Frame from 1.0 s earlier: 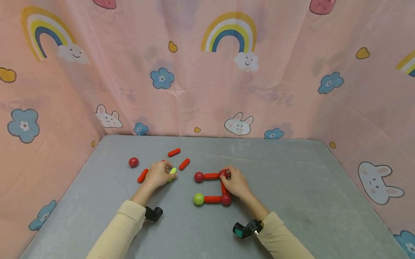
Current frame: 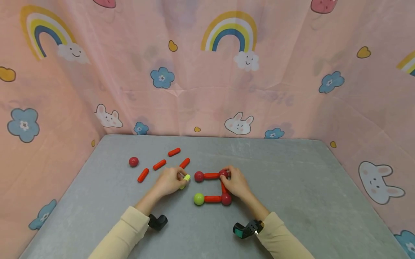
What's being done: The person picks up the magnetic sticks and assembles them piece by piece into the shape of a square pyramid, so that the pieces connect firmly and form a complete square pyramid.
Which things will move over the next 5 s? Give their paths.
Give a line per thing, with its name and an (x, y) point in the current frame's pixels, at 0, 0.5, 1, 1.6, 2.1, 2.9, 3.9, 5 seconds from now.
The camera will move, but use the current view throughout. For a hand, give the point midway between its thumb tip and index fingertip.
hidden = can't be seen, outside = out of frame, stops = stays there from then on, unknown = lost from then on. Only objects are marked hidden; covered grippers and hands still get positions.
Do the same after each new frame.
lime green magnetic stick: (185, 181) (193, 185) (195, 184) (199, 185) (201, 184) stops
red magnetic stick: (185, 163) (185, 163) (185, 163) (185, 163) (185, 163) (185, 163) (186, 162) (197, 174)
left hand: (193, 178) (201, 184) (202, 183) (205, 183) (207, 181) (196, 163) (193, 161) (205, 177)

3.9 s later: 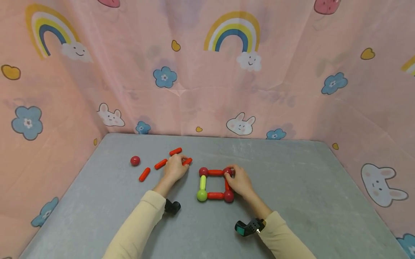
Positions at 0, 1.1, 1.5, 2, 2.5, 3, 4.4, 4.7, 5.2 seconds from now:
red magnetic stick: (187, 162) (198, 174) (201, 184) (202, 188) (202, 189) (202, 189) (213, 192) (217, 193) (217, 192)
left hand: (194, 161) (206, 176) (209, 185) (210, 189) (203, 185) (206, 171) (205, 176) (204, 179) (201, 179)
right hand: (232, 171) (232, 171) (232, 171) (232, 170) (235, 172) (233, 186) (234, 180) (234, 178) (233, 177)

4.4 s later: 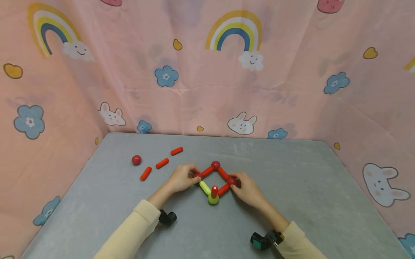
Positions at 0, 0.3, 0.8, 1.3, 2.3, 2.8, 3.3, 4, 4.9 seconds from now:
red magnetic stick: (146, 173) (146, 173) (146, 173) (146, 173) (147, 173) (148, 171) (159, 163) (187, 170) (197, 176)
left hand: (207, 176) (205, 179) (202, 178) (178, 164) (154, 170) (156, 170) (168, 164) (196, 170) (205, 175)

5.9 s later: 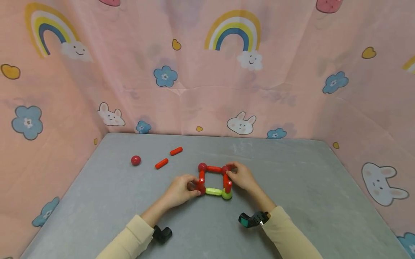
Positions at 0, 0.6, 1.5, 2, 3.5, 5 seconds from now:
lime green magnetic stick: (214, 191) (219, 193) (219, 193) (223, 190) (226, 184) (226, 184)
red magnetic stick: (229, 186) (233, 185) (234, 185) (235, 178) (232, 169) (232, 169)
red magnetic stick: (202, 183) (207, 189) (207, 188) (213, 191) (222, 190) (222, 190)
left hand: (207, 188) (205, 185) (208, 169) (204, 175) (188, 165) (172, 161)
right hand: (232, 168) (233, 167) (236, 191) (238, 185) (236, 175) (237, 175)

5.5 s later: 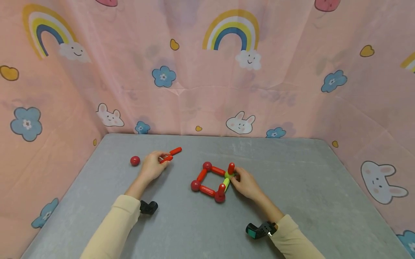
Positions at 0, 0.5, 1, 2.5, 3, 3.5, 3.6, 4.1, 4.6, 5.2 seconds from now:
lime green magnetic stick: (226, 183) (226, 183) (226, 183) (226, 180) (225, 178) (226, 177) (226, 177) (226, 177) (225, 177) (223, 173)
red magnetic stick: (231, 168) (231, 168) (231, 168) (231, 167) (225, 161) (224, 160) (224, 160) (224, 160) (224, 160) (217, 158)
red magnetic stick: (222, 189) (222, 189) (222, 189) (224, 188) (230, 183) (232, 182) (232, 182) (232, 182) (232, 182) (233, 175)
red magnetic stick: (167, 159) (178, 161) (191, 170) (196, 180) (201, 185) (204, 187) (204, 187) (204, 187) (204, 187) (212, 191)
left hand: (176, 158) (188, 161) (199, 170) (204, 184) (208, 190) (207, 188) (204, 185) (202, 170) (207, 169) (206, 175)
right hand: (236, 175) (236, 175) (236, 175) (235, 172) (232, 165) (233, 166) (235, 168) (239, 183) (234, 188) (236, 183)

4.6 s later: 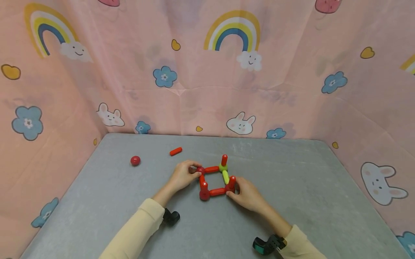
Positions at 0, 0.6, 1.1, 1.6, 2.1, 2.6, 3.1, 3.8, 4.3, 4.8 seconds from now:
lime green magnetic stick: (226, 177) (224, 174) (219, 172) stops
red magnetic stick: (224, 160) (217, 158) (210, 158) stops
red magnetic stick: (232, 182) (234, 176) (232, 170) stops
red magnetic stick: (204, 187) (213, 191) (219, 192) stops
red magnetic stick: (176, 151) (176, 151) (176, 151) (176, 151) (176, 151) (176, 151) (176, 151) (175, 150) (179, 152) (188, 159)
left hand: (207, 169) (206, 176) (205, 182) (201, 177) (189, 154) (184, 147) (182, 149) (181, 150) (184, 153) (195, 160)
right hand: (234, 188) (237, 184) (236, 177) stops

